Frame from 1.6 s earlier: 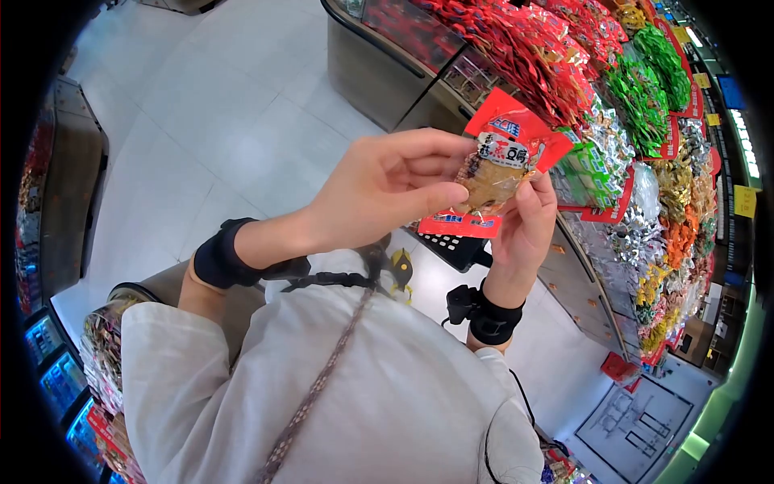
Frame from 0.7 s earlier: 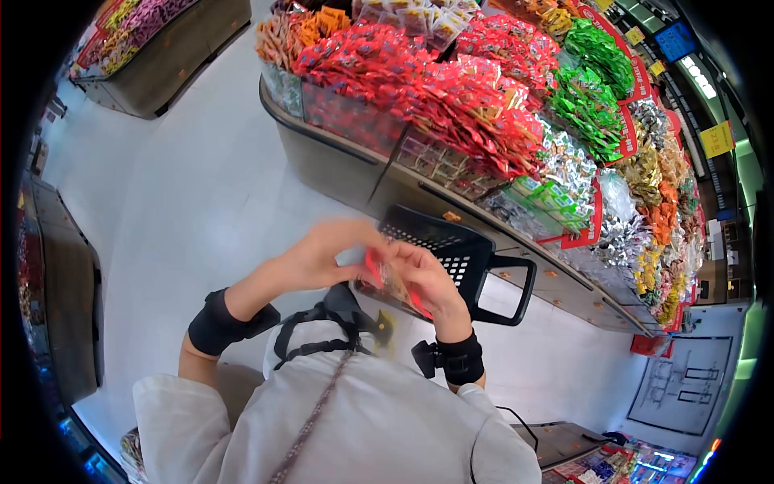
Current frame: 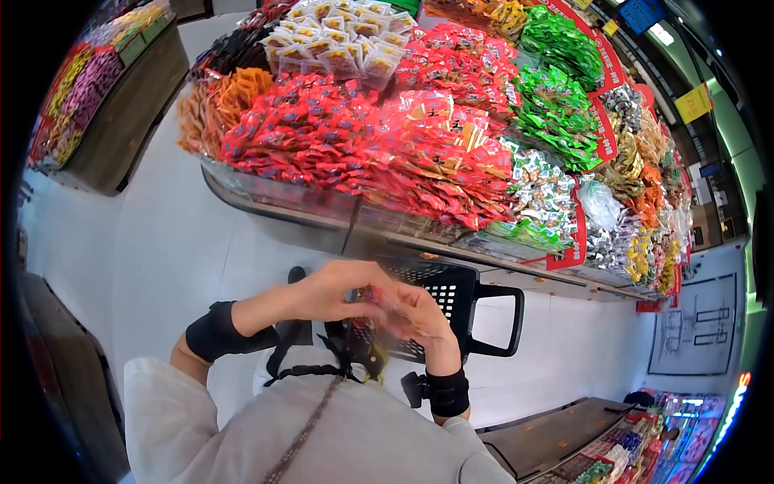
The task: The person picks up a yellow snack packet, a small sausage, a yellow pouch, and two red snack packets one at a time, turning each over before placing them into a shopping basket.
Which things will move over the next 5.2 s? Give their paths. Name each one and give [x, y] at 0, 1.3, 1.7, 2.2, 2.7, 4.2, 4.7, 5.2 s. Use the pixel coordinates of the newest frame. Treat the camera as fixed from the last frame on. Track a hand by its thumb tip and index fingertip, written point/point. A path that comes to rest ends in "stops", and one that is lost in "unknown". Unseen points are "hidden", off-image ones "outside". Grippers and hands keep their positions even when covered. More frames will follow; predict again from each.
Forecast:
red snack packet with clear window: [387, 311] [419, 3] [442, 7] [449, 32] [456, 55] [459, 70] hidden hidden
left hand: [378, 315]/[387, 298] [406, 4]/outside [441, 7]/outside [442, 34]/[447, 24] [447, 55]/[451, 52] [442, 68]/[445, 66] [450, 37]/[451, 27] [414, 86]/[425, 70]
right hand: [390, 297]/[383, 302] [471, 74]/[474, 72] [451, 66]/[448, 59] [461, 75]/[457, 73] [460, 78]/[457, 76] [464, 71]/[462, 68] [473, 80]/[476, 72] [464, 127]/[466, 118]

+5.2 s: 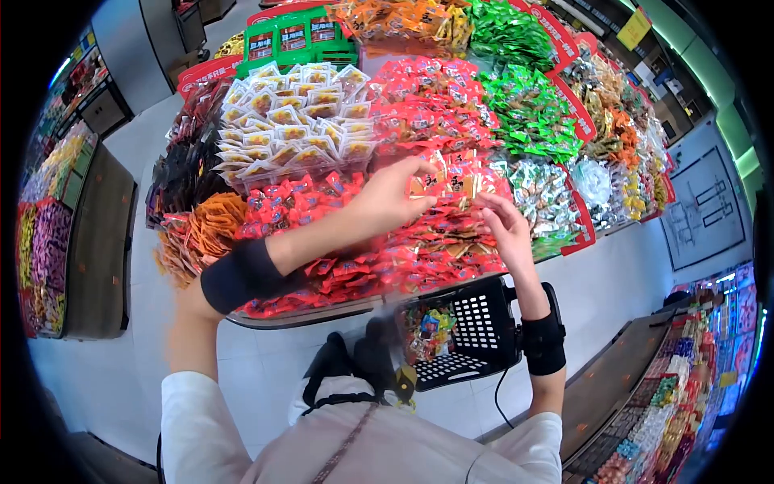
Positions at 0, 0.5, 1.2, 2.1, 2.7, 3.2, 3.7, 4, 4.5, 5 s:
left hand: [435, 201]/[435, 172] [432, 300]/[433, 274] [471, 407]/[465, 395] [449, 369]/[444, 360] [464, 370]/[458, 362] [464, 379]/[458, 373] [438, 372]/[433, 367] [434, 370]/[429, 364] [425, 368]/[421, 362] [421, 363]/[418, 357]
right hand: [486, 211]/[481, 195] [515, 296]/[510, 281] [527, 390]/[521, 384] [498, 373]/[493, 371] [502, 357]/[497, 357] [485, 356]/[480, 357] [453, 340]/[450, 339] [444, 342]/[441, 343] [439, 341]/[437, 340] [423, 338]/[424, 334]

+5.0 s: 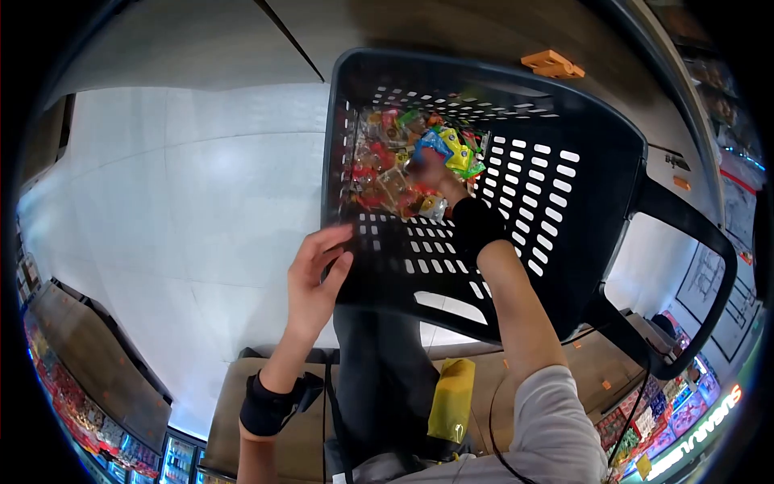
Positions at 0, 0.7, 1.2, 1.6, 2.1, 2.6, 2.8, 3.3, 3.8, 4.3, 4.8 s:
red and cream dried tofu packet: [397, 188] [397, 188] [398, 179] [446, 211] hidden hidden hidden hidden hidden hidden hidden
left hand: [347, 256]/[344, 231] [347, 251]/[344, 227] [361, 299]/[359, 268] [441, 480]/[455, 456] unknown
right hand: [408, 172]/[414, 165] [395, 189]/[398, 181] [401, 184]/[404, 175] [458, 218]/[455, 199] unknown

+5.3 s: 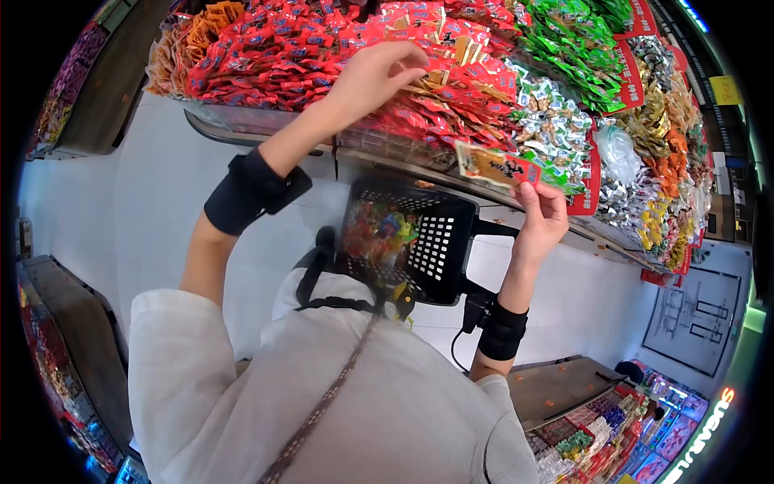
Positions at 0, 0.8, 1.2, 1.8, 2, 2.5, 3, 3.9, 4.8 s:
red and cream dried tofu packet: [497, 167] [470, 72] [457, 78] [450, 77] [446, 83] [448, 83] hidden hidden hidden
left hand: [420, 73]/[422, 60] [425, 91]/[429, 87] [425, 90]/[428, 85] [431, 69]/[432, 66] [425, 67]/[425, 63] [425, 67]/[428, 60] [434, 111]/[439, 89] [433, 250]/[439, 234] [392, 283]/[390, 272]
right hand: [527, 184]/[531, 185] [495, 78]/[498, 76] [472, 81]/[475, 79] [464, 82]/[466, 82] [462, 87]/[463, 86] [461, 88]/[465, 84] [496, 147]/[502, 137] [492, 240]/[486, 232] [437, 281]/[431, 279]

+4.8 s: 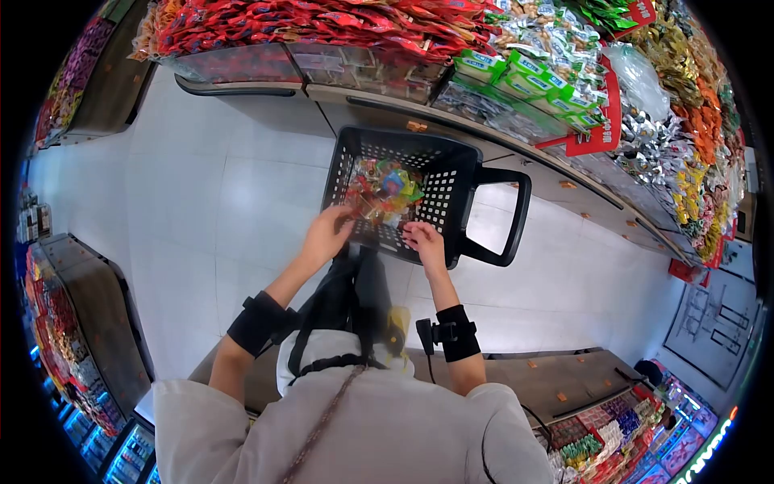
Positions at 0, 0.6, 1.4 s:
left hand: [349, 223]/[348, 209] [344, 217]/[345, 208] [336, 204]/[337, 195]
right hand: [414, 228]/[408, 226] [377, 232]/[374, 231] [385, 205]/[384, 203]

